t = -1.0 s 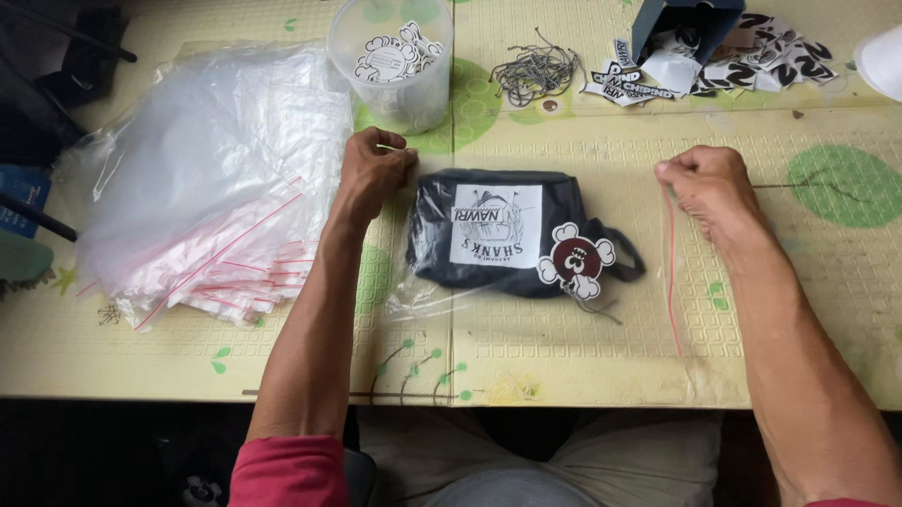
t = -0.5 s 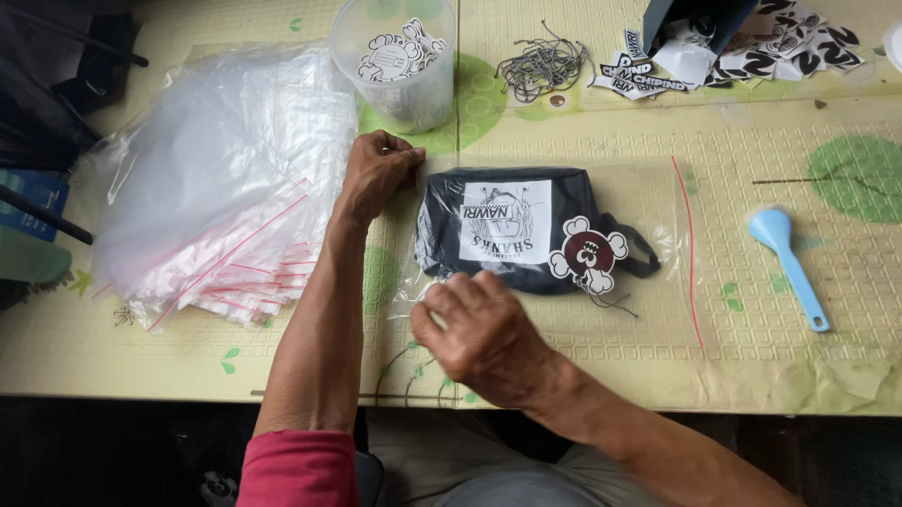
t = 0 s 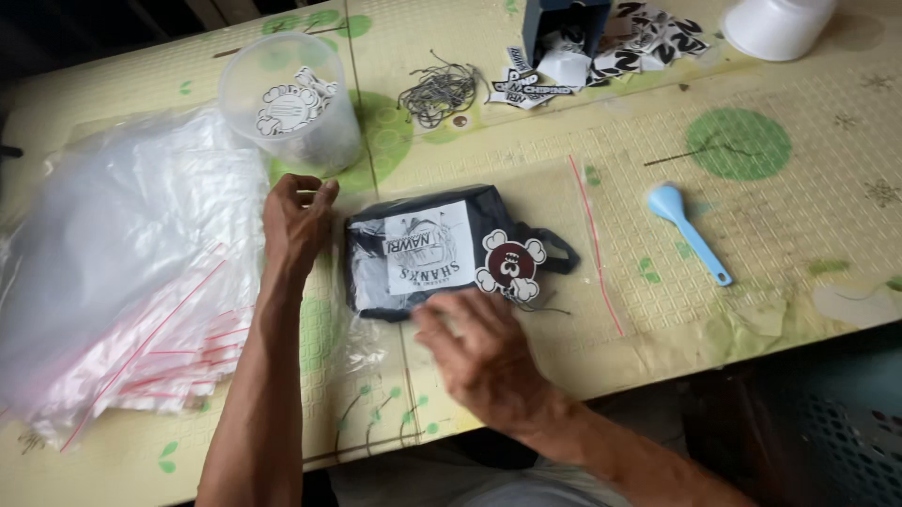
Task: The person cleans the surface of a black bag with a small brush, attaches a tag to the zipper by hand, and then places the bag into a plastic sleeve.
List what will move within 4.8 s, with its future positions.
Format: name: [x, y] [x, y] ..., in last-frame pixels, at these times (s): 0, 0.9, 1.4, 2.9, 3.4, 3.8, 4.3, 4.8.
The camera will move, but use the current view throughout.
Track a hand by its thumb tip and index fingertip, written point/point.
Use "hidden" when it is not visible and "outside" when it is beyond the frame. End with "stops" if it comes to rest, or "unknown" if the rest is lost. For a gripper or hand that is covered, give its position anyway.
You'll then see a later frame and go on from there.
left hand: [334, 181]/[318, 185] [552, 162]/[548, 152] [558, 162]/[555, 160] [571, 156]/[555, 140] [568, 151]/[556, 140] [568, 153]/[550, 141] [565, 159]/[552, 143] [562, 158]/[552, 143]
right hand: [419, 328]/[417, 315] [581, 164]/[575, 162] [574, 152]/[578, 144] [576, 161]/[592, 150] [579, 161]/[592, 154] [572, 165]/[588, 159] [575, 173]/[590, 169] [579, 187]/[593, 182]

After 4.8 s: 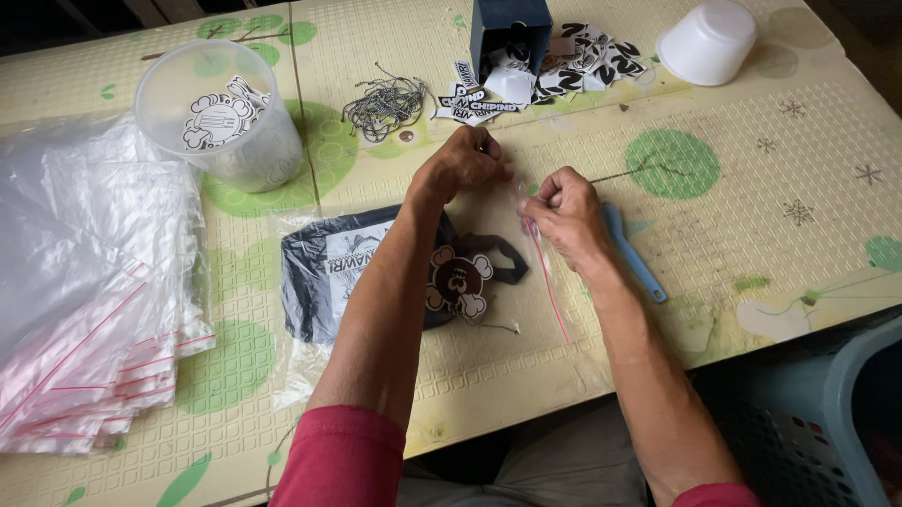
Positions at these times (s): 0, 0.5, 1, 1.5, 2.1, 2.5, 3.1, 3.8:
left hand: [508, 175]/[498, 160] [497, 174]/[501, 162] [506, 172]/[498, 159] [510, 174]/[499, 160] [494, 163]/[499, 159] [488, 152]/[492, 159] [482, 170]/[504, 166] [493, 144]/[464, 127]
right hand: [520, 206]/[534, 201] [528, 214]/[542, 209] [530, 219]/[544, 214] [526, 191]/[540, 186] [536, 238]/[549, 239] [554, 287]/[573, 292] [570, 339]/[590, 348] [560, 235]/[566, 221]

